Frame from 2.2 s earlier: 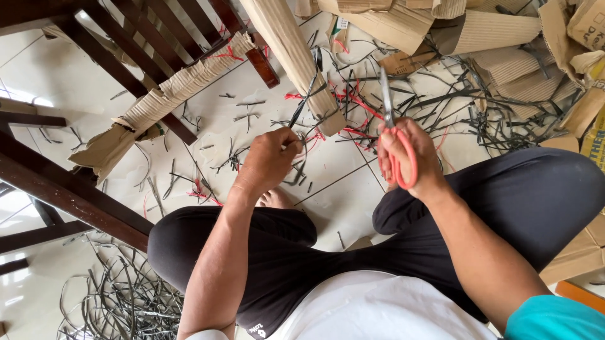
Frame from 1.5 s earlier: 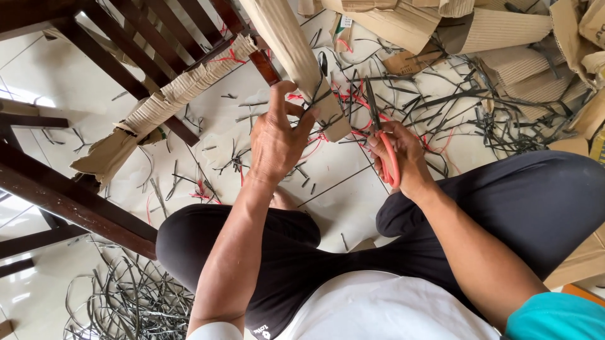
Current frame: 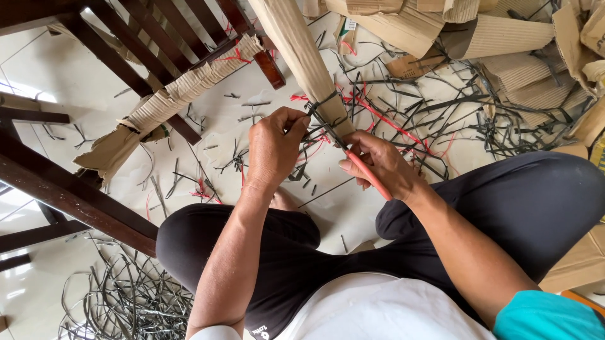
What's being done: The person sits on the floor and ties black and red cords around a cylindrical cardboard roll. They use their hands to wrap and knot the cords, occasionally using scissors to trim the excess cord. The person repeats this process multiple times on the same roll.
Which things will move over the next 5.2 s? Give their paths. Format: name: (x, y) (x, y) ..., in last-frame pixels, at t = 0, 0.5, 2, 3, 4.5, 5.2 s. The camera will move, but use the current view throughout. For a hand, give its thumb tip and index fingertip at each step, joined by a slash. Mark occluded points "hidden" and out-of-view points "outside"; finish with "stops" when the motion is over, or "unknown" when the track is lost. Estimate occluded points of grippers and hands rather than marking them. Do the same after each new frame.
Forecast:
red-handled scissors: (352, 156) (356, 148) hidden (345, 142) stops
black cord: hidden hidden (314, 121) (333, 72) (302, 71) (306, 73)
left hand: (303, 122)/(306, 122) (299, 123)/(302, 124) (233, 89)/(288, 127) (296, 83)/(301, 78) (296, 79)/(300, 83) (301, 86)/(304, 71)
right hand: (341, 166)/(338, 145) (348, 159)/(346, 144) (318, 142)/(326, 92) (366, 47)/(360, 44) (310, 113)/(313, 123) (318, 69)/(318, 73)

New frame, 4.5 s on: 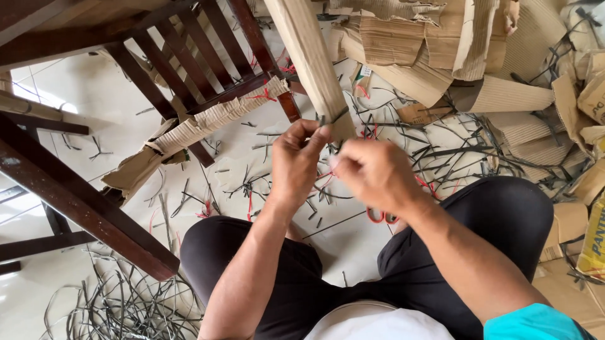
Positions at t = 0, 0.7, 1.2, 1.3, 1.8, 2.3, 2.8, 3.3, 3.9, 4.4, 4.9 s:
black cord: (333, 121) (337, 123) (339, 122) (341, 126) (333, 121) (331, 125) (333, 115) (334, 114) (341, 111) (348, 103) (339, 106)
left hand: (326, 126)/(328, 130) (330, 133)/(334, 120) (339, 132)/(340, 130) (339, 131)/(339, 126) (329, 129)/(329, 124) (334, 129)/(330, 121) (316, 132)/(319, 130) (314, 130)/(318, 131) (324, 118)/(330, 134) (335, 116)/(340, 109) (334, 119)/(338, 115)
right hand: (337, 160)/(338, 168) (350, 122)/(349, 126) (348, 129)/(347, 129) (347, 131)/(345, 131) (349, 120)/(342, 113) (336, 114)/(336, 115) (357, 90)/(358, 102) (359, 98)/(359, 113) (352, 104)/(355, 112) (375, 87)/(375, 82) (344, 109)/(342, 108)

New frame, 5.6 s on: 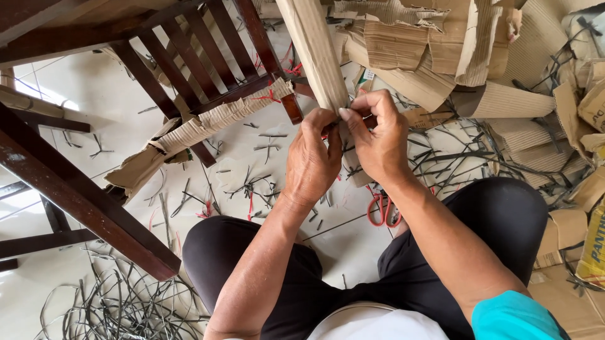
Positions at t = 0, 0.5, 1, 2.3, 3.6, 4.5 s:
left hand: (334, 127)/(328, 117) (334, 126)/(325, 116) (332, 126)/(325, 115) (315, 131)/(320, 135) (331, 132)/(330, 134) (322, 135)/(321, 139)
right hand: (345, 108)/(355, 106) (346, 115)/(340, 114) (338, 125)/(333, 120) (353, 109)/(353, 114) (370, 167)/(366, 168) (391, 219)/(403, 197)

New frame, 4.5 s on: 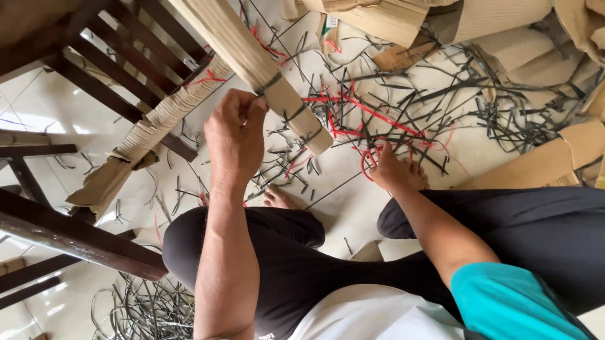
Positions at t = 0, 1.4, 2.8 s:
red-handled scissors: (370, 149) (314, 140) outside
black cord: (267, 86) (263, 89) (285, 55)
left hand: (257, 103)/(259, 108) (250, 110)/(259, 113) (395, 256)/(388, 258)
right hand: (379, 173)/(390, 146) (303, 148)/(302, 130) (393, 2)/(396, 3)

